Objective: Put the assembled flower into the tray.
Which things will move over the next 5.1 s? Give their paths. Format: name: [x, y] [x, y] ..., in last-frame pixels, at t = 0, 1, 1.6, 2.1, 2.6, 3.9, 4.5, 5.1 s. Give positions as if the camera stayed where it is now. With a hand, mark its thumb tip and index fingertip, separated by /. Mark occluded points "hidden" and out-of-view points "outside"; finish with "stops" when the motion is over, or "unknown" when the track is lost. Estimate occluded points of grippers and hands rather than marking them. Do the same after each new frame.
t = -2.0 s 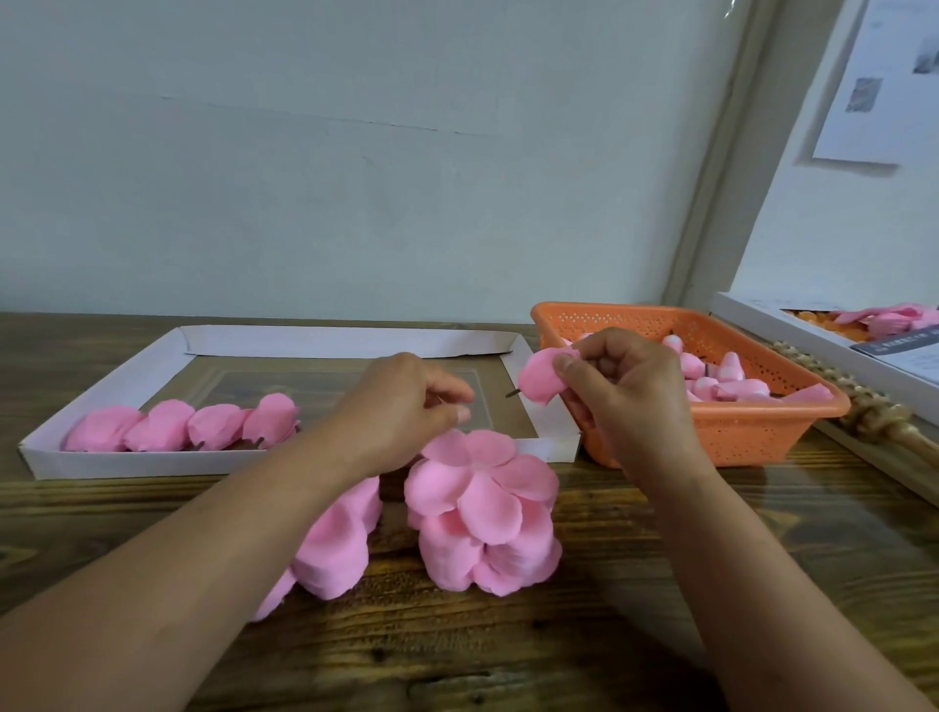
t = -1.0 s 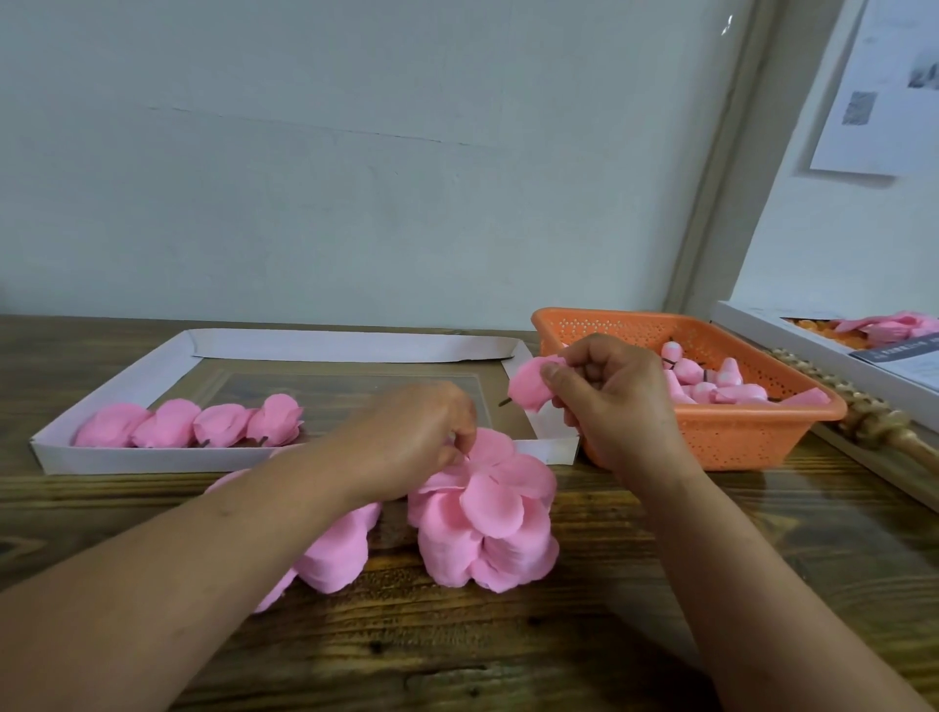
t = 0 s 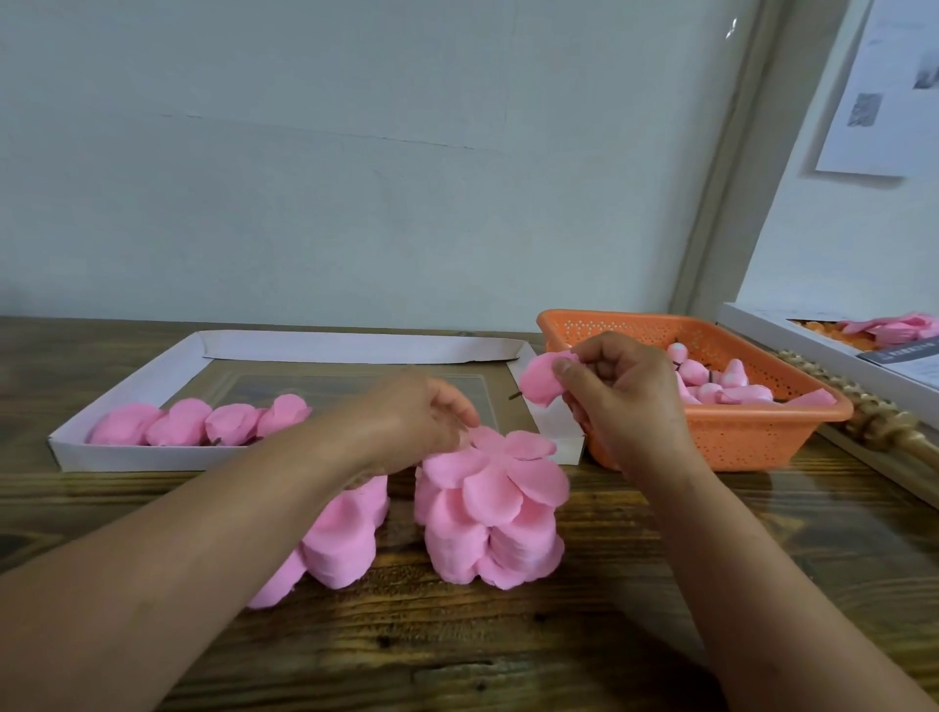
pink flower bud with wire stem: [544, 379] [537, 386] [535, 389] [535, 391] [531, 395] [542, 361] [520, 365] [510, 371]
pink five-petal fabric layer: hidden [309, 498] [309, 498] [319, 501] [293, 466] [411, 401] [405, 396] [432, 404]
left hand: [462, 440]/[481, 428] [347, 468]/[382, 462] [352, 465]/[374, 466] [339, 461]/[340, 481] [313, 408]/[327, 426] [395, 372]/[409, 371] [392, 338]/[425, 325] [397, 366]/[430, 375]
right hand: [559, 362]/[565, 372] [551, 368]/[554, 378] [546, 370]/[550, 380] [545, 372]/[551, 382] [544, 378]/[546, 387] [561, 342]/[563, 350] [542, 348]/[543, 357] [531, 353]/[534, 361]

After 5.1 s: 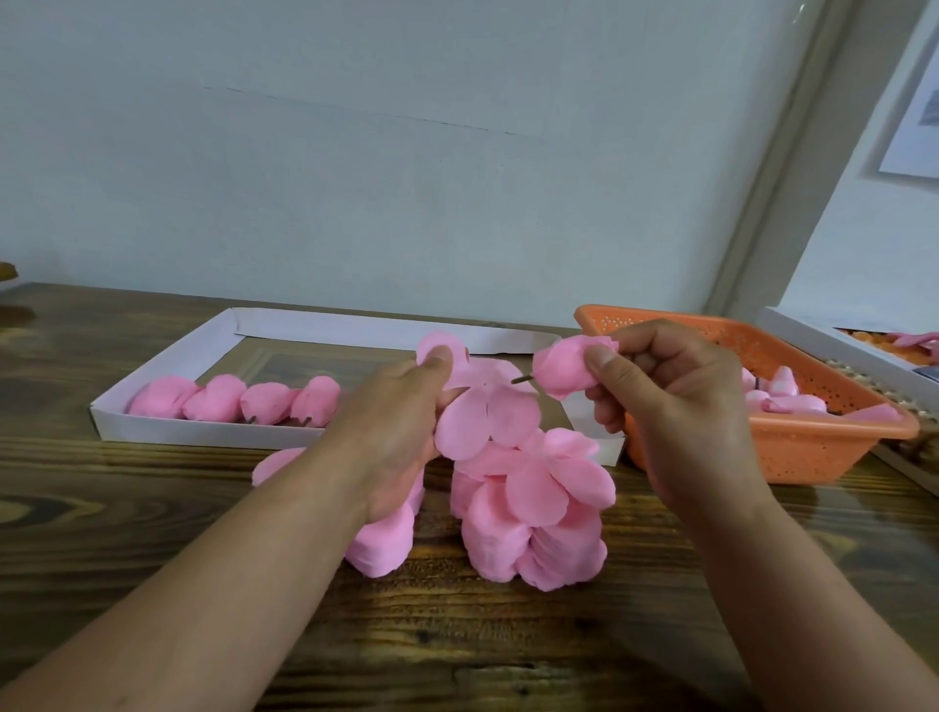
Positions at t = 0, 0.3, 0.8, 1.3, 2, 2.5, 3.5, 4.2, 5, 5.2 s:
pink flower bud with wire stem: [566, 366] [553, 379] [533, 389] [512, 418] [503, 423] [513, 414] [511, 418] [505, 419] [520, 413] [517, 417]
pink five-petal fabric layer: [480, 395] [498, 405] [506, 419] [491, 445] [483, 430] [488, 434] [499, 443] [492, 443] [499, 418] [485, 409]
left hand: [442, 353]/[473, 364] [464, 360]/[509, 376] [481, 359]/[509, 376] [497, 397]/[497, 399] [490, 395]/[493, 401] [511, 412]/[512, 397] [513, 412]/[522, 410] [504, 418]/[510, 416] [495, 421]/[513, 418] [481, 398]/[497, 408]
right hand: [589, 348]/[594, 357] [569, 364]/[575, 368] [548, 387]/[551, 395] [520, 407]/[510, 409] [505, 410]/[511, 420] [514, 399]/[519, 407] [514, 414]/[536, 418] [521, 454]/[502, 412] [514, 409]/[524, 411] [514, 413]/[510, 408]

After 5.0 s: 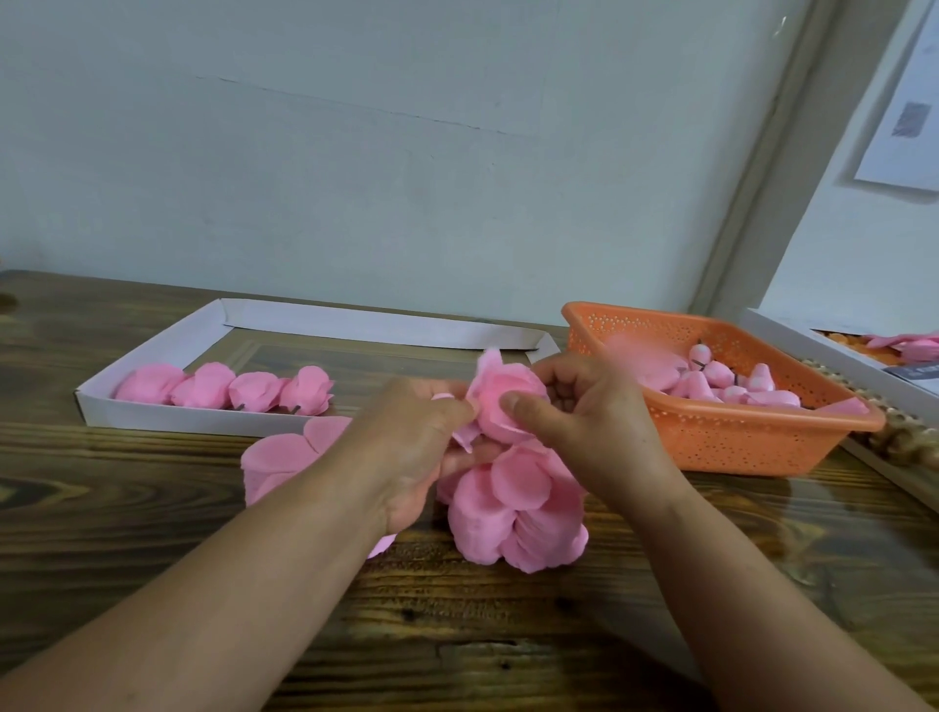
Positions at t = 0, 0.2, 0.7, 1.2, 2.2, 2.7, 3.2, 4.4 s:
pink flower bud with wire stem: [506, 401] [503, 404] [504, 416] [514, 401] [509, 403] [507, 382] [506, 409] [504, 417]
pink five-petal fabric layer: [486, 404] [472, 395] [482, 408] [485, 412] [491, 420] [482, 400] [480, 420] [487, 428]
left hand: [482, 409]/[499, 406] [468, 386]/[484, 396] [487, 388]/[511, 407] [476, 354]/[510, 385] [468, 388]/[484, 404] [475, 380]/[459, 378] [487, 383]/[490, 398] [492, 390]/[510, 424]
right hand: [500, 396]/[509, 396] [501, 400]/[497, 393] [505, 414]/[496, 402] [518, 399]/[531, 397] [519, 395]/[521, 390] [521, 376]/[522, 384] [515, 397]/[501, 403] [514, 402]/[499, 411]

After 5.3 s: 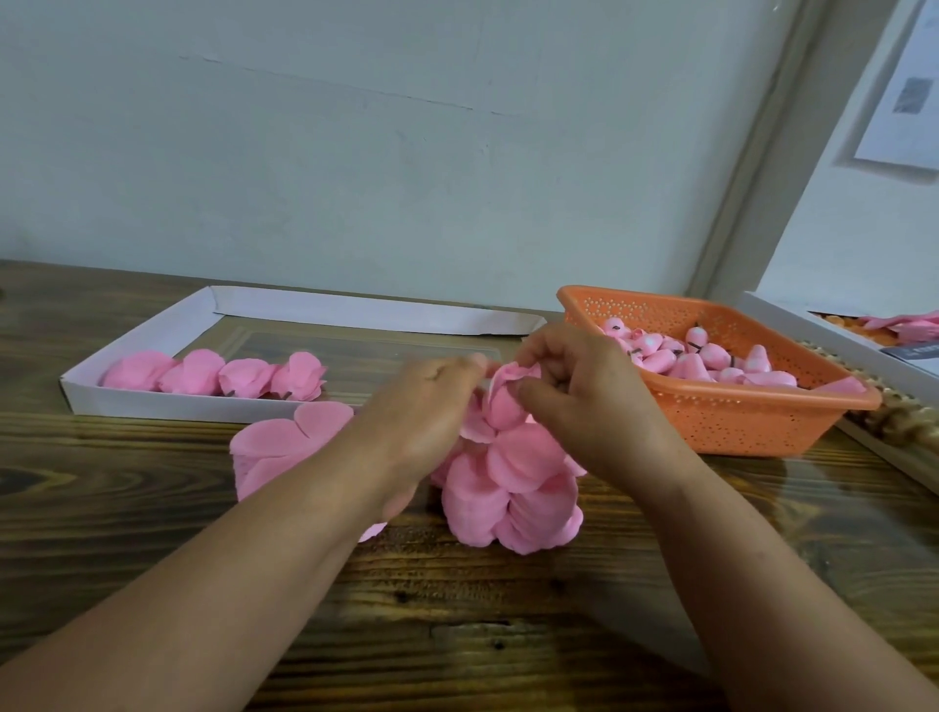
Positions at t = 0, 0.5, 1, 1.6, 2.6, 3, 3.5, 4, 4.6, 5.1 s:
pink flower bud with wire stem: [508, 398] [509, 399] [531, 376] [517, 401] [516, 400] [515, 402] [536, 373] [529, 387] [514, 399] [492, 356]
pink five-petal fabric layer: [489, 413] [499, 416] [512, 389] [511, 411] [513, 418] [513, 416] [531, 391] [529, 406] [520, 425] [497, 378]
left hand: [483, 363]/[522, 387] [511, 397]/[504, 393] [495, 410]/[506, 383] [509, 381]/[531, 388] [516, 374]/[549, 388] [502, 370]/[501, 383] [508, 394]/[507, 382] [523, 388]/[537, 357] [522, 397]/[541, 385] [487, 348]/[515, 349]
right hand: [517, 379]/[519, 377] [507, 376]/[524, 385] [549, 359]/[556, 365] [515, 376]/[529, 384] [517, 371]/[527, 381] [526, 372]/[529, 378] [551, 344]/[563, 359] [537, 357]/[545, 370] [517, 366]/[528, 381] [575, 322]/[564, 323]

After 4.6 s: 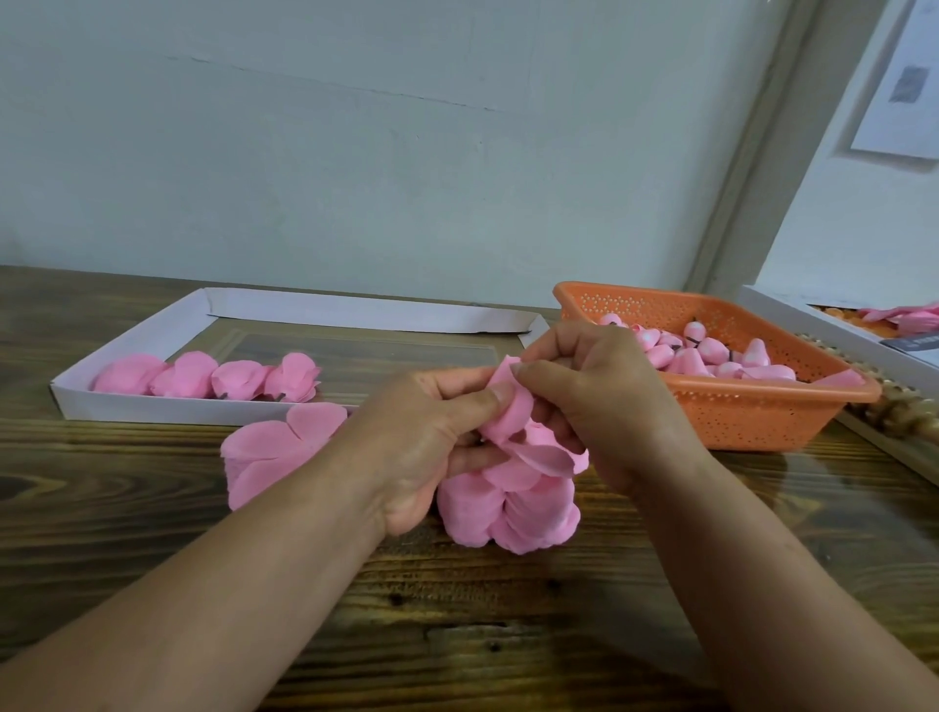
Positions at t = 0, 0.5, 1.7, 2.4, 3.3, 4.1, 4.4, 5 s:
pink flower bud with wire stem: [508, 398] [484, 354] [498, 372] [505, 363] [510, 365] [502, 345] stops
pink five-petal fabric layer: [514, 424] [490, 376] [504, 382] [508, 366] [510, 369] [502, 352] stops
left hand: [515, 395]/[535, 382] [479, 346]/[508, 347] [503, 373]/[526, 371] [496, 359]/[519, 375] [498, 363]/[544, 376] [486, 343]/[537, 349] [488, 338]/[536, 360] [503, 345]/[549, 339]
right hand: [510, 364]/[521, 379] [566, 318]/[556, 319] [493, 372]/[503, 381] [510, 387]/[520, 353] [521, 367]/[522, 376] [537, 371]/[521, 351] [533, 379]/[532, 339] [547, 352]/[536, 347]

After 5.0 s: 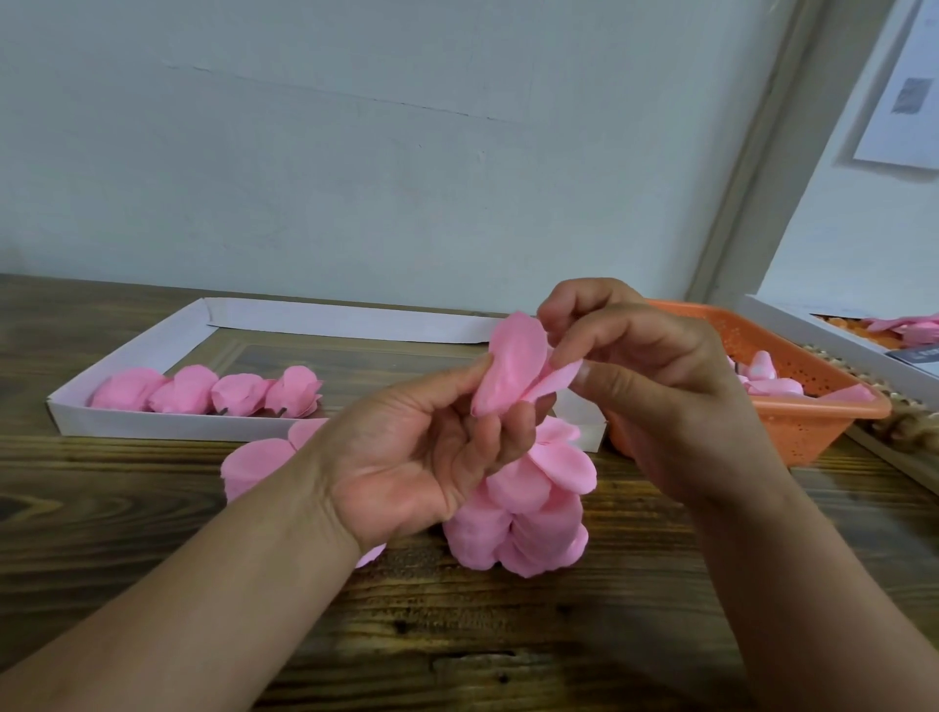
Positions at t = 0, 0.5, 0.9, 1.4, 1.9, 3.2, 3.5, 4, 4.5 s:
pink flower bud with wire stem: [512, 364] [513, 373] [519, 381] [506, 379] [506, 384] [499, 377] [491, 376] [501, 363] [469, 389]
pink five-petal fabric layer: [515, 374] [513, 379] [519, 387] [506, 386] [506, 392] [499, 384] [492, 382] [504, 369] [470, 394]
left hand: [514, 371]/[560, 361] [528, 378]/[567, 389] [504, 377]/[554, 398] [501, 383]/[542, 395] [505, 381]/[541, 378] [499, 378]/[527, 365] [503, 376]/[526, 362] [519, 361]/[550, 379] [513, 434]/[531, 414]
right hand: [557, 374]/[546, 370] [541, 403]/[532, 408] [540, 373]/[516, 407] [524, 373]/[551, 403] [524, 370]/[551, 395] [515, 376]/[521, 384] [520, 366]/[513, 401] [480, 373]/[521, 400] [449, 444]/[447, 408]

